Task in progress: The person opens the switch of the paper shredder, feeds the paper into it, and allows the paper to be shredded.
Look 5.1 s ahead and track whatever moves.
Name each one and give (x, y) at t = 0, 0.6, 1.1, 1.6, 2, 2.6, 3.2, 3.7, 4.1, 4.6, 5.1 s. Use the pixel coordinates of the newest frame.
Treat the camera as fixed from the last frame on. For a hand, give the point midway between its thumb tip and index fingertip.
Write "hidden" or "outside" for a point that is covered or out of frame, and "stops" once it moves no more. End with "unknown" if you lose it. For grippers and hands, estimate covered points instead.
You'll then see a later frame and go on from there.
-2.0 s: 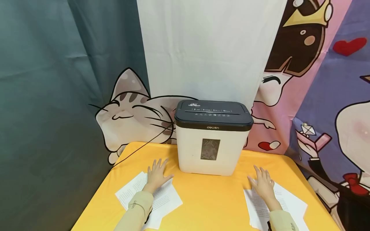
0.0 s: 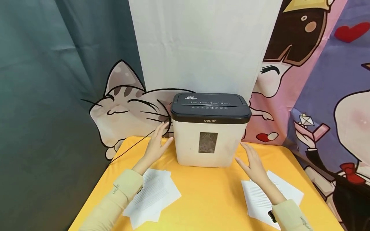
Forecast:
left hand: (170, 130) (173, 120) (176, 111) (186, 99) (191, 97) (192, 98) (195, 99) (195, 100) (196, 102) stops
right hand: (238, 151) (235, 142) (234, 127) (234, 109) (233, 104) (232, 103) stops

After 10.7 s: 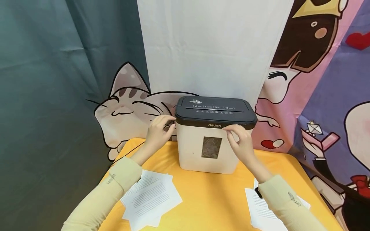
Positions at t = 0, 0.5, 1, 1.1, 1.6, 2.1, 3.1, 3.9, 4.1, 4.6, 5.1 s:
printed white paper sheet: (151, 203) (151, 203) (151, 203) (151, 203) (151, 203) (151, 203) (151, 203) (152, 203) (152, 202) (152, 199) (155, 196)
left hand: (173, 122) (157, 145) (148, 165) (146, 168) (146, 184) (141, 193) (137, 202) (136, 205) (137, 205) (136, 202) (131, 191)
right hand: (226, 130) (221, 143) (217, 151) (216, 154) (203, 166) (189, 181) (176, 194) (174, 193) (174, 194) (174, 197) (177, 194)

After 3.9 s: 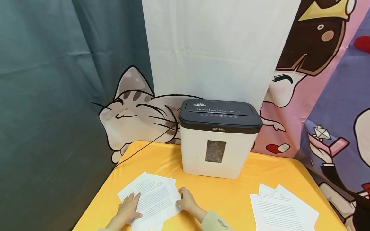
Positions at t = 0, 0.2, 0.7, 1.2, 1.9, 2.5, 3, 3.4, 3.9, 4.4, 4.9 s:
printed white paper sheet: (155, 207) (155, 205) (155, 203) (158, 199) (160, 187) (168, 184) (173, 182) (179, 182) (188, 180) (198, 174) (203, 167)
left hand: (139, 208) (139, 208) (139, 205) (134, 195) (142, 191) (153, 188) (157, 186) (164, 186) (172, 185) (179, 178) (182, 169)
right hand: (177, 197) (177, 198) (177, 201) (180, 198) (182, 190) (189, 187) (193, 186) (198, 185) (209, 182) (219, 177) (224, 172)

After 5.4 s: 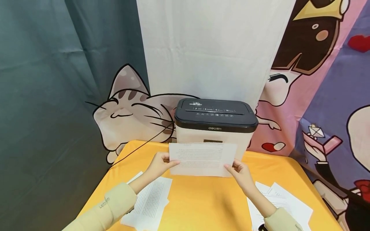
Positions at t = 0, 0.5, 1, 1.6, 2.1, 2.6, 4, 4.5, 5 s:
printed white paper sheet: (202, 160) (202, 155) (207, 141) (212, 122) (215, 106) (217, 96) (218, 96) (218, 99) (217, 100)
left hand: (179, 163) (177, 158) (182, 145) (185, 123) (189, 104) (192, 94) (191, 95) (192, 99) (192, 95)
right hand: (224, 165) (227, 161) (231, 145) (237, 128) (240, 111) (241, 100) (241, 98) (243, 98) (241, 100)

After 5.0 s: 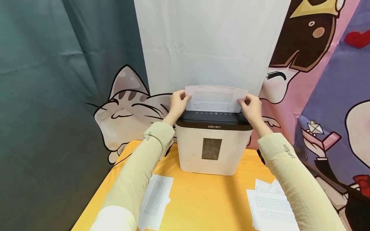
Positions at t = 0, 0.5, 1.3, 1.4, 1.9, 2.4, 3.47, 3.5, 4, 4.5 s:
printed white paper sheet: (215, 99) (214, 101) (214, 106) (214, 107) (213, 110) hidden hidden hidden hidden hidden
left hand: (190, 95) (189, 99) (190, 105) (191, 103) (192, 104) (190, 106) (166, 129) (164, 130) (158, 150) (146, 169)
right hand: (239, 99) (242, 98) (241, 106) (240, 106) (237, 107) (236, 109) (239, 122) (239, 122) (234, 133) (220, 148)

